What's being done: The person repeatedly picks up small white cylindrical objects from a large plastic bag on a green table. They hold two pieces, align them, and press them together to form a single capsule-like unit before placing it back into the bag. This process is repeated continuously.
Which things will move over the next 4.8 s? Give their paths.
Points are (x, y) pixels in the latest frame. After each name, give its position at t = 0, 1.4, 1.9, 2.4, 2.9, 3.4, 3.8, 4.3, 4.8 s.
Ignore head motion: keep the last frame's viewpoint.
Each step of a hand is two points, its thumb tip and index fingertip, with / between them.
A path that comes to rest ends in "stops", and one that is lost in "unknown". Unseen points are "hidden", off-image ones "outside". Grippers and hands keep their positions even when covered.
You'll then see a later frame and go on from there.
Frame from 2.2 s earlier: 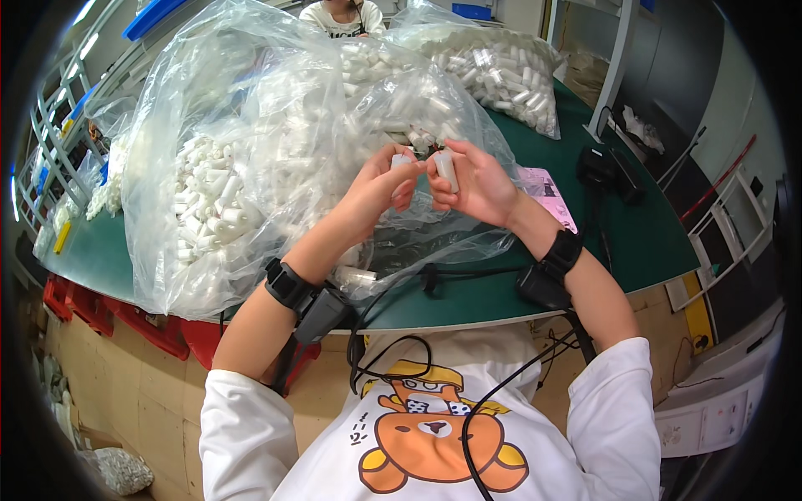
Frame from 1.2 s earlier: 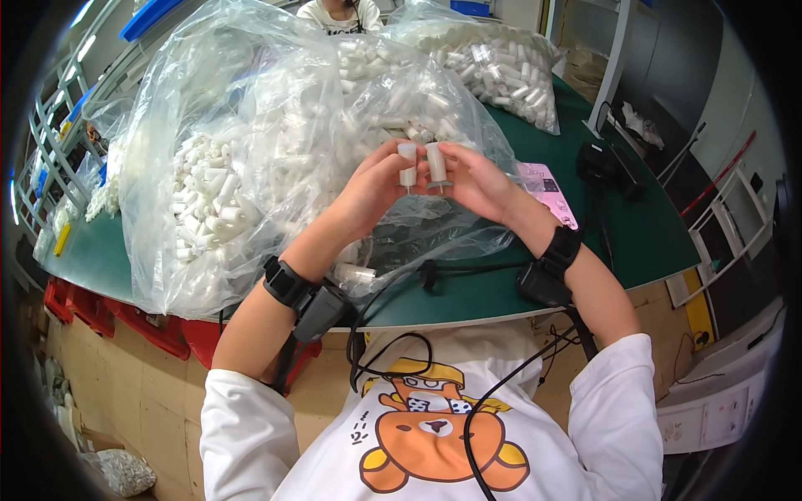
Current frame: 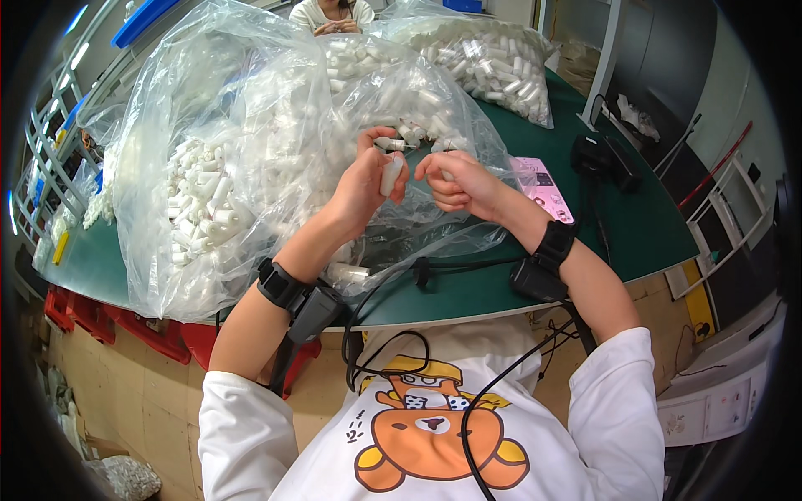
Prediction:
white plastic cylinder: (391, 175) (243, 157) hidden hidden hidden hidden hidden hidden hidden
white plastic cylinder: hidden hidden hidden hidden hidden (383, 155) (401, 161) stops
white plastic cylinder: hidden hidden hidden hidden (399, 149) (421, 137) (469, 101) (532, 132) (542, 144)
left hand: (385, 152)/(393, 138) (369, 141)/(376, 146) (364, 150)/(346, 142) (367, 153)/(348, 144) (376, 158)/(356, 147) (397, 149)/(393, 149) (389, 144)/(392, 148) (388, 158)/(394, 155) (388, 174)/(394, 162)
right hand: (425, 161)/(419, 175) (222, 154)/(236, 166) (372, 166)/(374, 111) (373, 156)/(359, 125) (402, 168)/(397, 149) (407, 167)/(410, 137) (483, 102)/(472, 106) (527, 135)/(529, 136) (533, 145)/(540, 147)

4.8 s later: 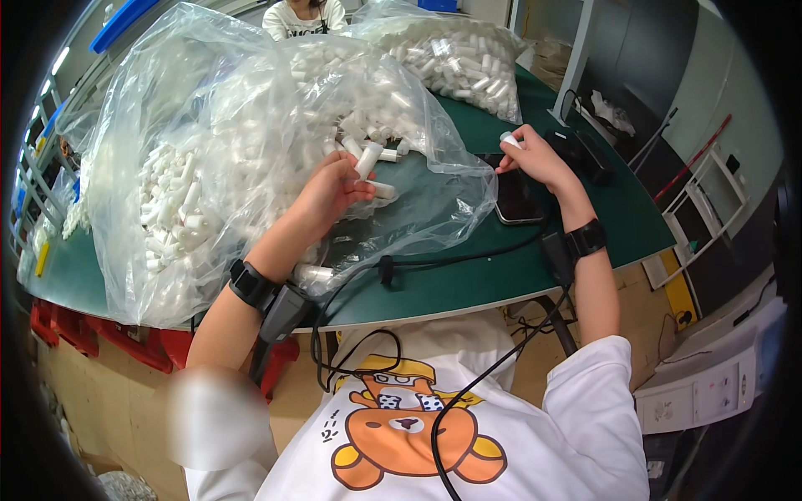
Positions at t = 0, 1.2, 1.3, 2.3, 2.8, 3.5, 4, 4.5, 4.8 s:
white plastic cylinder: (511, 140) (519, 138) (519, 138) (497, 152) (528, 144) (521, 159) (524, 160) (514, 164) (508, 167)
left hand: (354, 174)/(360, 162) (361, 182)/(361, 171) (361, 182)/(360, 171) (361, 181)/(360, 171) (359, 186)/(361, 171) (363, 187)/(363, 172) stops
right hand: (502, 141)/(509, 143) (508, 139)/(515, 143) (511, 138)/(518, 142) (492, 154)/(497, 157) (525, 151)/(533, 144) (501, 181)/(522, 154) (510, 190)/(523, 162) (495, 195)/(520, 162) (494, 195)/(512, 171)

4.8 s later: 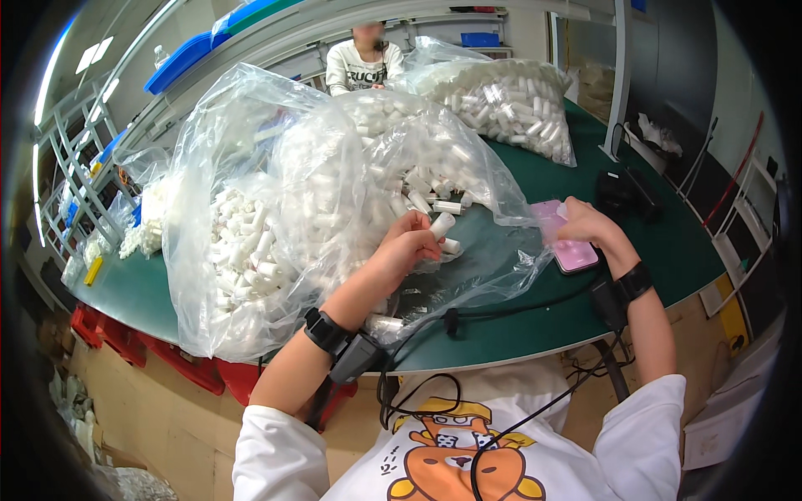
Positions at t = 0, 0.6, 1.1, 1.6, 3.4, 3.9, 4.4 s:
white plastic cylinder: (564, 212) (567, 212) (563, 211) (570, 215) (581, 207) (581, 205) (591, 177)
right hand: (552, 241)/(568, 215) (552, 244)/(571, 215) (549, 242)/(567, 214) (550, 243)/(576, 218) (567, 223)/(576, 212) (569, 216)/(579, 219) (571, 180)/(583, 184)

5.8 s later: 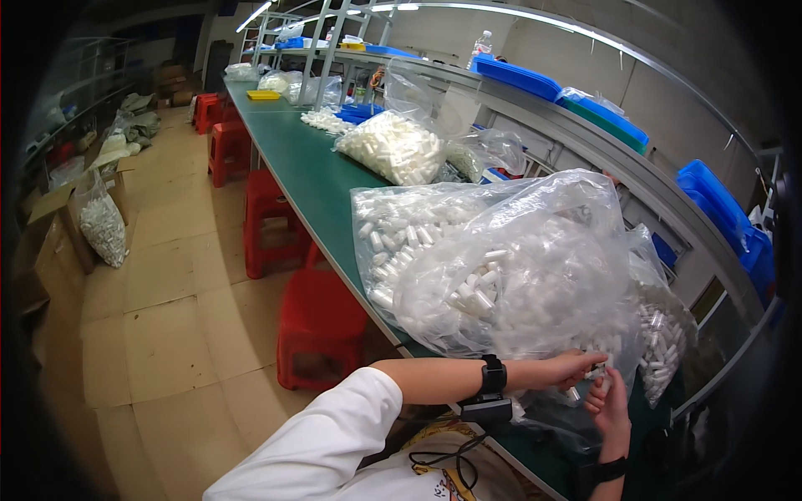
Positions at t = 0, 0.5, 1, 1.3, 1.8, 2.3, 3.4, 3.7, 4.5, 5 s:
white plastic cylinder: (594, 371) (587, 368) (577, 364) (578, 367) (579, 363) (603, 350) hidden hidden hidden hidden
white plastic cylinder: (605, 383) (598, 377) (599, 380) (600, 381) (599, 378) (620, 357) hidden hidden hidden hidden
white plastic cylinder: (571, 393) (571, 393) (571, 393) (571, 393) (571, 393) hidden (559, 396) (558, 398) (571, 394) (585, 366)
white plastic cylinder: hidden hidden hidden hidden hidden hidden (581, 365) (576, 362) (638, 382) (614, 392)
left hand: (600, 354)/(581, 371) (598, 352)/(588, 349) (588, 347)/(589, 366) (590, 351)/(592, 364) (593, 346)/(590, 356) (591, 338)/(592, 352) (566, 389)/(575, 380) (565, 395)/(563, 392) (569, 395)/(572, 389) (585, 371)/(592, 375)
right hand: (608, 366)/(602, 382) (610, 365)/(595, 361) (613, 369)/(593, 375) (613, 369)/(595, 376) (607, 363)/(590, 364) (598, 356)/(610, 346) (586, 378)/(587, 368) (577, 369)/(584, 364) (660, 363)/(640, 381) (642, 372)/(612, 392)

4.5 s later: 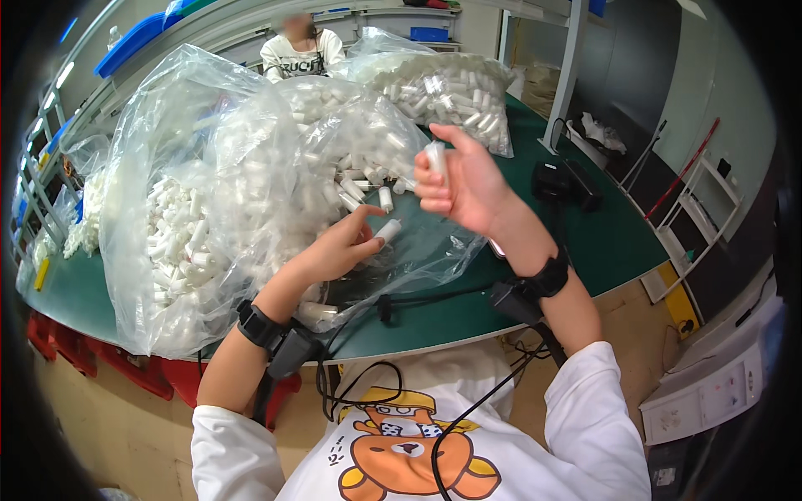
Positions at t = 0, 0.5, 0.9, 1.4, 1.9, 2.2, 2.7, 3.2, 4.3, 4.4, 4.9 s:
white plastic cylinder: (387, 233) (360, 203) (346, 208) (345, 200) (353, 203) (350, 202) (349, 203) (341, 195) (334, 194) stops
white plastic cylinder: (437, 164) (424, 194) (415, 204) (417, 214) (403, 224) (402, 227) (403, 226) (397, 221) (393, 210) stops
left hand: (380, 239)/(383, 228) (362, 208)/(378, 203) (355, 188)/(357, 211) (342, 178)/(361, 196) (369, 201)/(375, 196) (373, 200)/(381, 201) (373, 202)/(379, 202) (368, 193)/(372, 194) (364, 190)/(368, 186) stops
right hand: (441, 125)/(431, 164) (432, 150)/(415, 199) (420, 173)/(408, 211) (404, 198)/(411, 217) (392, 217)/(387, 229) (394, 218)/(382, 233) (396, 219)/(384, 236) (401, 209)/(385, 222) (398, 207)/(384, 207) (399, 203)/(384, 208) (406, 189)/(387, 205)

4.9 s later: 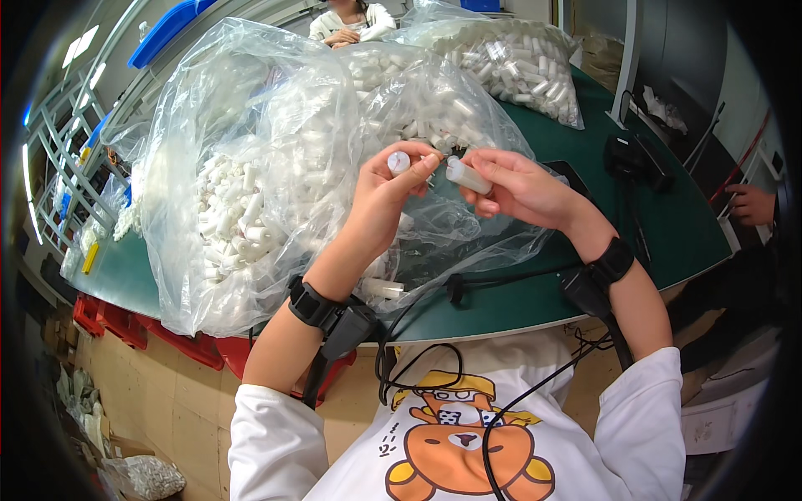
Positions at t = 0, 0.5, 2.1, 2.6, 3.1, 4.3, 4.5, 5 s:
right hand: (478, 158)/(458, 175) (470, 174)/(460, 176) (477, 155)/(459, 168) (477, 152)/(459, 178) (474, 159)/(464, 180) (478, 149)/(464, 181) (479, 148)/(464, 188) (471, 178)/(463, 181)

